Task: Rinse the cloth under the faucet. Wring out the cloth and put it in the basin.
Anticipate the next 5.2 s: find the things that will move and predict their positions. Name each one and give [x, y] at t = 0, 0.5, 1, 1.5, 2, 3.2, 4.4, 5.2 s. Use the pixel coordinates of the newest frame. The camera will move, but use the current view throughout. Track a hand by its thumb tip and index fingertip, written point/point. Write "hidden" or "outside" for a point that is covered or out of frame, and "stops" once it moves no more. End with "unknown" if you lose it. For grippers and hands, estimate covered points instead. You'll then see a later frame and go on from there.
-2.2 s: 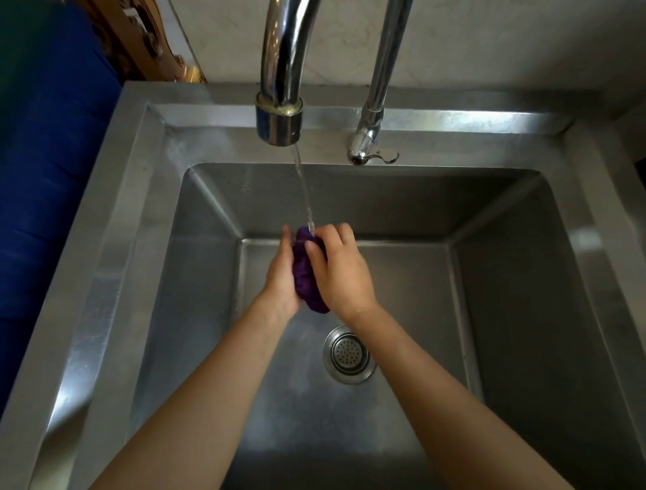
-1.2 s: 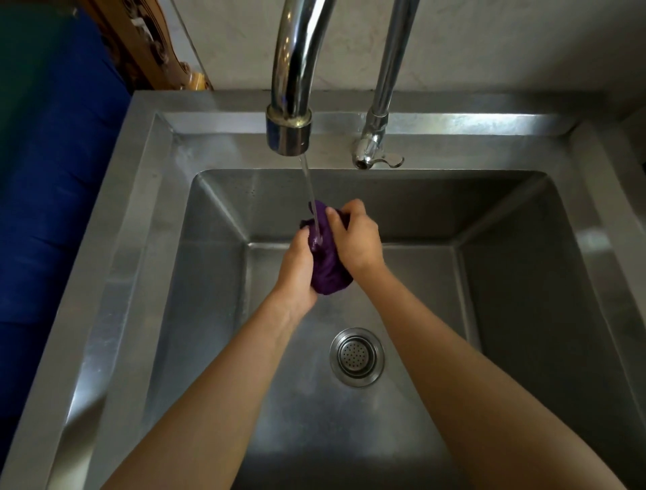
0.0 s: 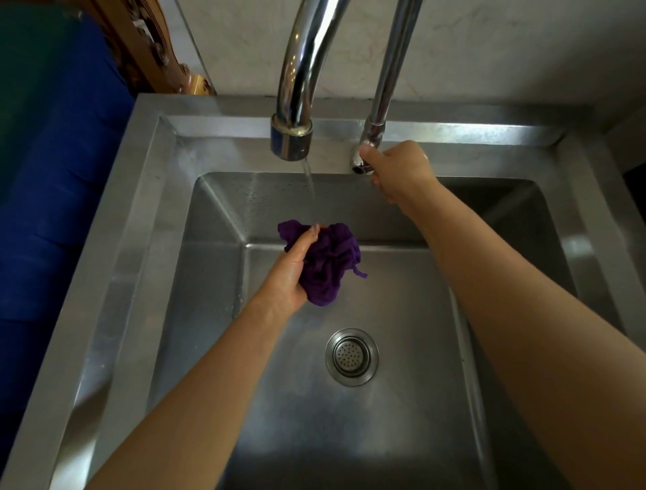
purple cloth: [325, 261] [328, 260] [332, 269] [330, 263] [341, 279] [339, 296] [343, 288] [343, 293]
left hand: [322, 227]/[334, 231] [318, 223]/[337, 231] [339, 226]/[343, 245] [316, 246]/[324, 241] [320, 245]/[326, 250] [346, 326]/[351, 311] [347, 309]/[335, 311] [352, 314]/[338, 318]
right hand: [360, 143]/[371, 169] [368, 148]/[364, 166] [348, 225]/[322, 237] [359, 258]/[355, 262] [363, 275]/[355, 250] [354, 282]/[347, 260] [351, 317]/[343, 284] [352, 313]/[347, 302]

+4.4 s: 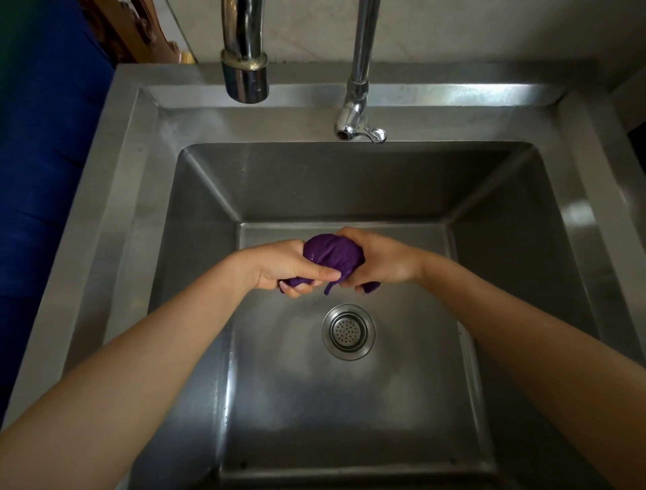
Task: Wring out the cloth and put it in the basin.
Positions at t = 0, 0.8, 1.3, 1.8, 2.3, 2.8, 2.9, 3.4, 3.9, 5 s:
purple cloth: [332, 258] [333, 264] [331, 266] [340, 268] [339, 263] [322, 280] [320, 281] [334, 274] [343, 279] [331, 269]
left hand: [336, 279]/[323, 280] [342, 283]/[327, 288] [347, 280]/[334, 289] [358, 285]/[340, 284] [350, 282]/[338, 267] [324, 249]/[348, 282] [322, 241]/[345, 279] [323, 240]/[316, 281] [342, 244]/[318, 274] [321, 228]/[300, 266]
right hand: [341, 287]/[333, 255] [343, 284]/[338, 274] [331, 228]/[350, 263] [337, 232]/[353, 263] [340, 227]/[354, 257] [326, 252]/[321, 244] [326, 251]/[321, 245] [341, 235]/[349, 269] [342, 266]/[339, 276] [327, 277]/[345, 282]

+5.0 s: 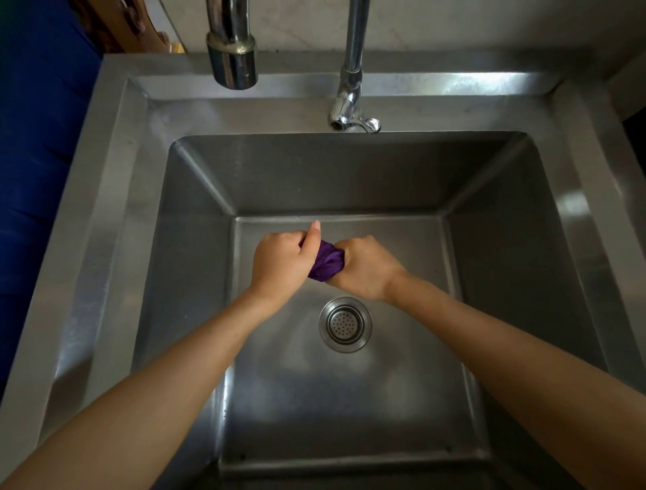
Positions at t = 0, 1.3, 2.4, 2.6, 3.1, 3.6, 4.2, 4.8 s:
purple cloth: [326, 261] [316, 253] [329, 271] [333, 281] [378, 296] [413, 261] outside hidden
left hand: [316, 220]/[296, 259] [301, 208]/[295, 251] [313, 248]/[314, 268] [324, 270]/[325, 282] [350, 246]/[359, 276] [401, 222]/[421, 212] [578, 183]/[561, 132] unknown
right hand: [323, 269]/[341, 274] [323, 236]/[324, 275] [360, 243]/[344, 257] [349, 242]/[351, 243] [389, 220]/[379, 247] [431, 255]/[433, 237] outside unknown

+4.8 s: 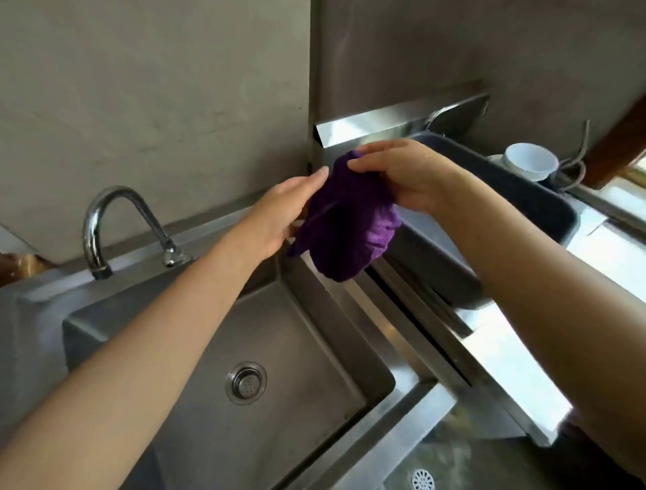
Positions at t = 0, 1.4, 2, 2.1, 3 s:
purple cloth: [348, 218] [454, 124] [460, 209] [453, 228] [439, 244]
left hand: [333, 174]/[335, 184] [467, 63]/[480, 51] [447, 192]/[454, 186] [431, 206]/[438, 206] [419, 228]/[417, 230]
right hand: [348, 169]/[344, 160] [507, 112]/[504, 113] [497, 188]/[501, 187] [476, 201]/[481, 205] [441, 221]/[440, 220]

